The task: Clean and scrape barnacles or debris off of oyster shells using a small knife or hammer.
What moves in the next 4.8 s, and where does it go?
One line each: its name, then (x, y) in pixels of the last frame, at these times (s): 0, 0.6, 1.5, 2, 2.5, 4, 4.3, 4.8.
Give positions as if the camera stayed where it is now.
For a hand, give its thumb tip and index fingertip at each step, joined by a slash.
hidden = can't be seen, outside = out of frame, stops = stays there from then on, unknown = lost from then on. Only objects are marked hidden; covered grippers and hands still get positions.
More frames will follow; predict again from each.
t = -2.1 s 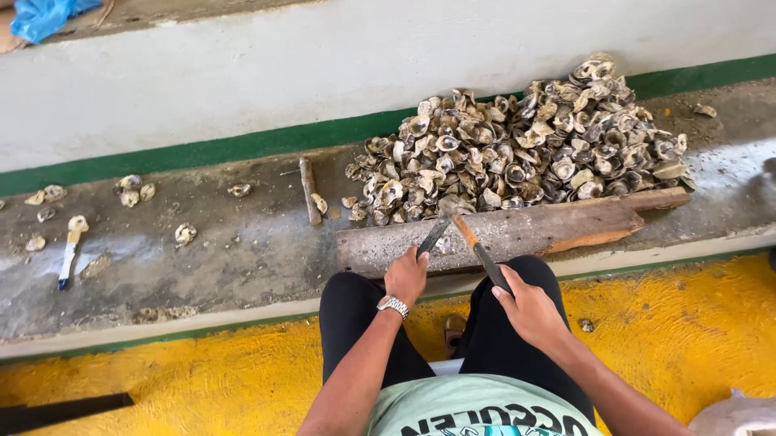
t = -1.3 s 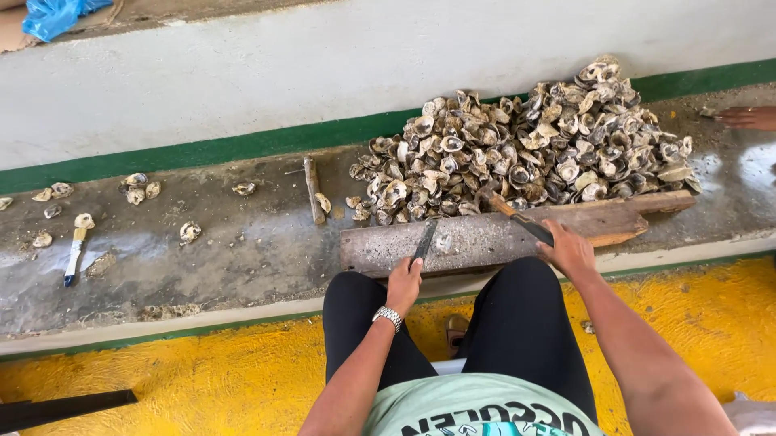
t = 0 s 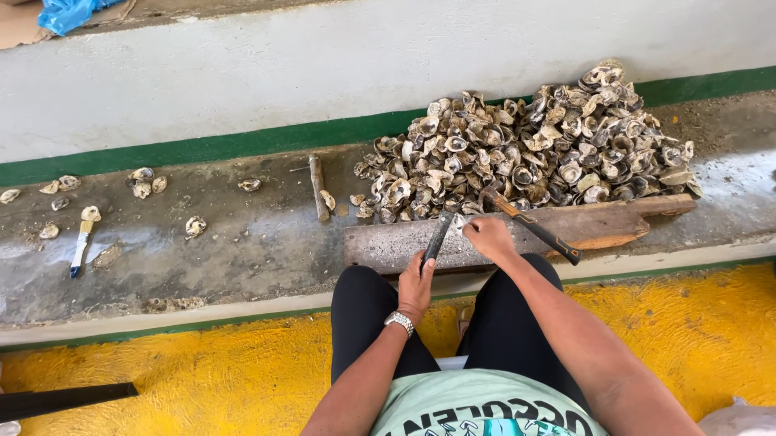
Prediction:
hammer with orange and black handle: (530, 225) (530, 225) (530, 225) (530, 225) (530, 225) (532, 223) (533, 219) (605, 275)
dark flat knife: (435, 240) (435, 241) (419, 259) (420, 248) (418, 244) (422, 245) (423, 243) (431, 249)
small pale oyster shell: (462, 223) (472, 219) (182, 197) (102, 212) stops
left hand: (434, 259)/(427, 250) (430, 260)/(421, 248) (421, 267)/(416, 265) (422, 265)/(415, 265) (420, 261)/(415, 261) stops
right hand: (464, 229)/(466, 237) (476, 224)/(485, 236) (385, 233)/(387, 230) (478, 233)/(475, 233) (465, 216)/(463, 214) (547, 241)/(551, 216) (549, 243)/(557, 232) (623, 303)/(612, 303)

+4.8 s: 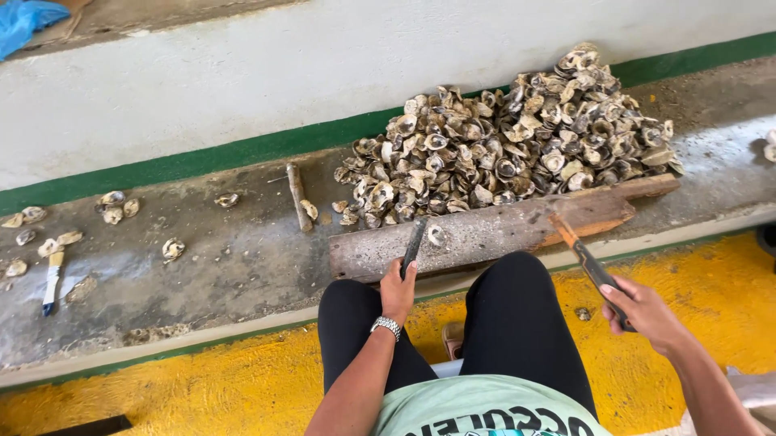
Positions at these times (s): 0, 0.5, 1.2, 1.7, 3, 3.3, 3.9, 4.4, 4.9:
hammer with orange and black handle: (586, 260) (496, 271) (495, 266) (477, 266) (489, 251) (486, 256) (480, 255) (483, 254) (477, 253)
dark flat knife: (413, 246) (428, 252) (428, 248) (422, 249) (429, 241) stops
right hand: (606, 287)/(596, 287) (518, 294)/(513, 300) (507, 292)/(504, 296) (485, 289)/(482, 290) (507, 302)/(515, 271) (504, 308)/(510, 278) (503, 306)/(506, 280) (503, 304)/(510, 271) (501, 302)/(503, 274)

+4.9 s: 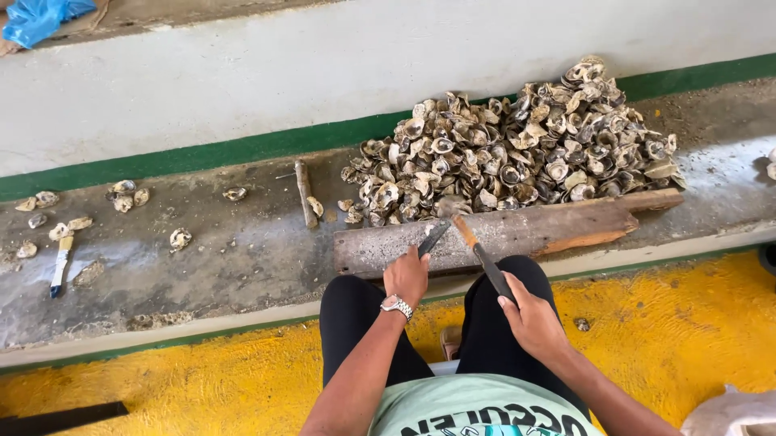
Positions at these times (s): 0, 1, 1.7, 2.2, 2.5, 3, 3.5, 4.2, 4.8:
hammer with orange and black handle: (480, 252) (483, 250) (508, 217) (512, 225) stops
dark flat knife: (430, 239) (431, 238) (416, 244) (434, 266) (421, 245) (419, 246) (400, 237) (395, 250) (397, 239)
small whitish oyster shell: (432, 229) (432, 229) (432, 229) (456, 242) (450, 224) (458, 223) (468, 234) (143, 162) (87, 219)
left hand: (427, 255)/(415, 255) (427, 255)/(414, 259) (419, 260)/(410, 262) (430, 277)/(421, 261) (419, 264)/(407, 253) (417, 261)/(406, 250) (404, 252)/(392, 247) (403, 256)/(391, 258) (404, 257)/(393, 257)
right hand: (501, 302)/(505, 274) (505, 300)/(508, 272) (527, 242)/(527, 221) (460, 230)/(453, 215) (459, 226)/(460, 227) (460, 227)/(464, 229) (476, 238)/(480, 240) (385, 229)/(386, 225) (516, 242)/(515, 238)

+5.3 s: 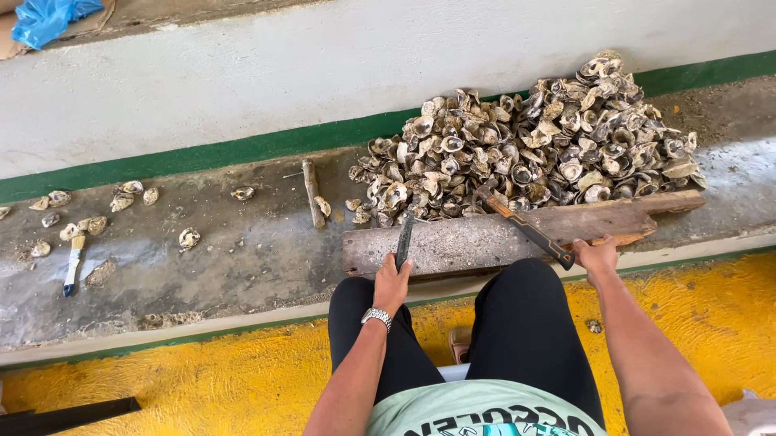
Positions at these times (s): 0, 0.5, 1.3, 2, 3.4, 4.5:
hammer with orange and black handle: (525, 228) (525, 228) (525, 228) (525, 228) (525, 228) (510, 220)
tan oyster shell: hidden hidden hidden hidden (440, 226) (435, 243)
right hand: (575, 240)/(607, 234) (584, 245)/(557, 204) (565, 246)/(547, 205) (507, 208)/(511, 191) (459, 240)/(456, 234) (518, 240)/(530, 231)

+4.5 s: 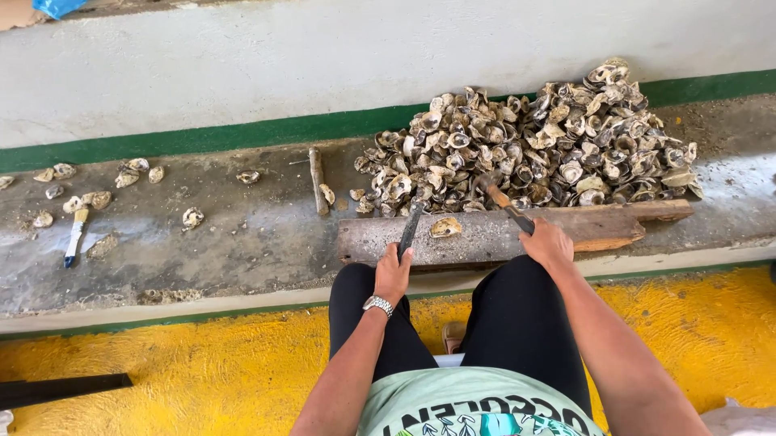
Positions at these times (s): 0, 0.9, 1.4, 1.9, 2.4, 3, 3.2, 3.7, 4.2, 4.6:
hammer with orange and black handle: (517, 216) (494, 244) (489, 261) (482, 263) (476, 254) (470, 255) (468, 259) (474, 257) (470, 252) (498, 224)
dark flat knife: (409, 231) (419, 245) stops
left hand: (411, 249)/(401, 249) (416, 263)/(403, 253) stops
right hand: (523, 236)/(535, 228) (492, 271)/(488, 263) (500, 286)/(490, 289) (494, 287)/(486, 293) (489, 282)/(483, 288) (482, 282)/(478, 290) (483, 280)/(478, 288) (487, 282)/(481, 287) (483, 284)/(478, 290) (502, 250)/(509, 254)

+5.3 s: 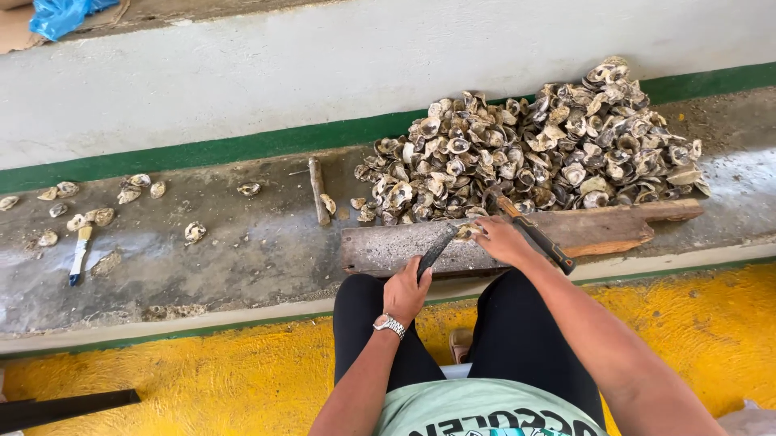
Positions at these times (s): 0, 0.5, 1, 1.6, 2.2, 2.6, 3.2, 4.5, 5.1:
dark flat knife: (435, 249) (424, 246) (422, 246) (421, 243) (437, 244) (440, 249) (419, 247) (412, 241) (414, 240)
tan oyster shell: (469, 230) (456, 228) (486, 227) (481, 215) (475, 216) (474, 219) (281, 182) (78, 231) (78, 231)
left hand: (430, 271)/(420, 258) (424, 264)/(415, 257) (421, 263)/(411, 254) (420, 264)/(409, 257) (430, 265)/(420, 251) (433, 267)/(424, 254) (419, 268)/(405, 261) (417, 259)/(410, 259) (417, 257)/(410, 258)
right hand: (473, 235)/(475, 220) (467, 234)/(473, 234) (495, 229)/(493, 218) (494, 212)/(492, 207) (487, 214)/(486, 212) (486, 219)/(487, 215) (369, 176)/(368, 167) (488, 216)/(483, 215) (478, 215)/(481, 213)

